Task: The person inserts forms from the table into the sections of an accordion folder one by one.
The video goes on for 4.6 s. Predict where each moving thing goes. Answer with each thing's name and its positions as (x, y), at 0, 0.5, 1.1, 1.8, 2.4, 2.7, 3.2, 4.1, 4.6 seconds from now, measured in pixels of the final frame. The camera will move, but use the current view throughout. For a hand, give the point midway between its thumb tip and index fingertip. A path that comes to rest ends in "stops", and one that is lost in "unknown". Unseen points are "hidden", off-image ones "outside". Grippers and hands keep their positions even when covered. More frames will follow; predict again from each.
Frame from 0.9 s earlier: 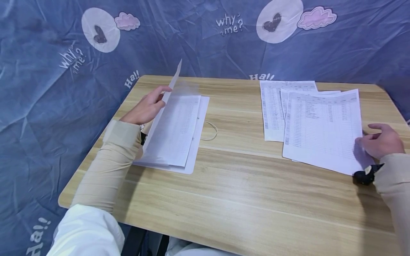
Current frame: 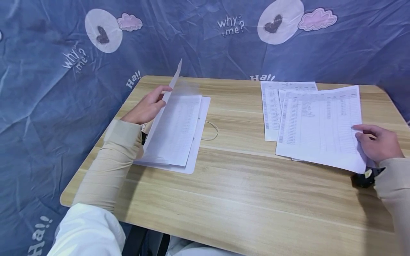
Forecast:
printed form with a short list: (320, 127) (316, 121) (302, 121) (282, 121) (262, 123) (254, 124) (245, 125) (235, 125) (229, 125)
right hand: (363, 128) (358, 124) (343, 123) (319, 119) (298, 119) (289, 118) (280, 118) (269, 117) (262, 116)

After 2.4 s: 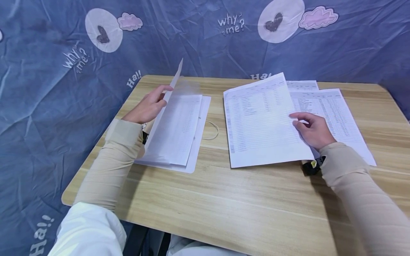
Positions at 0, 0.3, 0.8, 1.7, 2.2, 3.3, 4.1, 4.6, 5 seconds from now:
printed form with a short list: (263, 122) (255, 123) (246, 124) (236, 124) (230, 124) (219, 122) (208, 122) (203, 122) (200, 122)
right hand: (298, 118) (290, 117) (281, 117) (269, 116) (263, 115) (250, 115) (239, 115) (234, 115) (231, 115)

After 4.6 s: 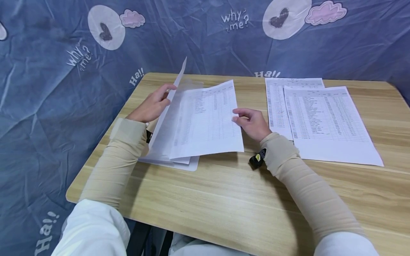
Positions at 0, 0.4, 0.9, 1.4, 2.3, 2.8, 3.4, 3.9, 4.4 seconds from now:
printed form with a short list: (206, 121) (203, 121) (198, 122) (192, 123) (186, 124) (183, 124) (180, 124) (178, 123) (176, 123)
right hand: (237, 114) (234, 114) (229, 116) (222, 118) (212, 121) (206, 123) (200, 123) (196, 122) (192, 121)

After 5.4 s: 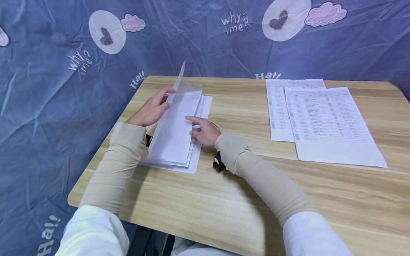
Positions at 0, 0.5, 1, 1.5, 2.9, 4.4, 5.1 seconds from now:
right hand: (191, 125) (208, 123) (231, 119) (253, 115) (341, 109) (375, 126) (376, 129)

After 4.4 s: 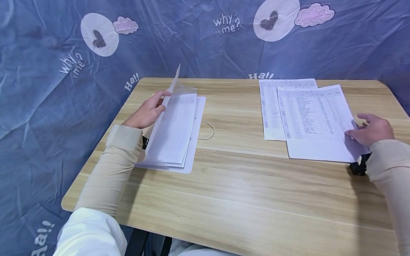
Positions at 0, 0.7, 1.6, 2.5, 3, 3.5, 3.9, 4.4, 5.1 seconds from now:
printed form with a long list: (320, 122) (320, 120) (309, 121) (305, 115) (296, 114) (284, 117) (277, 118) (265, 119) (254, 120)
right hand: (365, 124) (366, 127) (350, 123) (346, 116) (336, 113) (323, 115) (316, 113) (303, 112) (290, 110)

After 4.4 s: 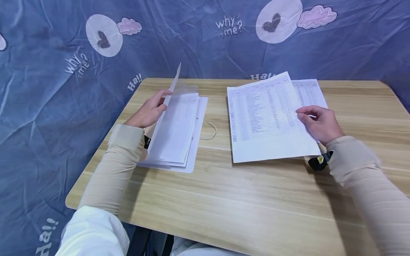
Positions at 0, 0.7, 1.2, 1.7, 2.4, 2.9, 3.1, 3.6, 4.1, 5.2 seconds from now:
printed form with a long list: (267, 119) (256, 121) (249, 122) (239, 123) (228, 124) (221, 125) (219, 124) (212, 122) (208, 121) (199, 121)
right hand: (305, 113) (292, 111) (283, 110) (273, 110) (260, 110) (253, 110) (250, 109) (243, 110) (239, 112) (230, 115)

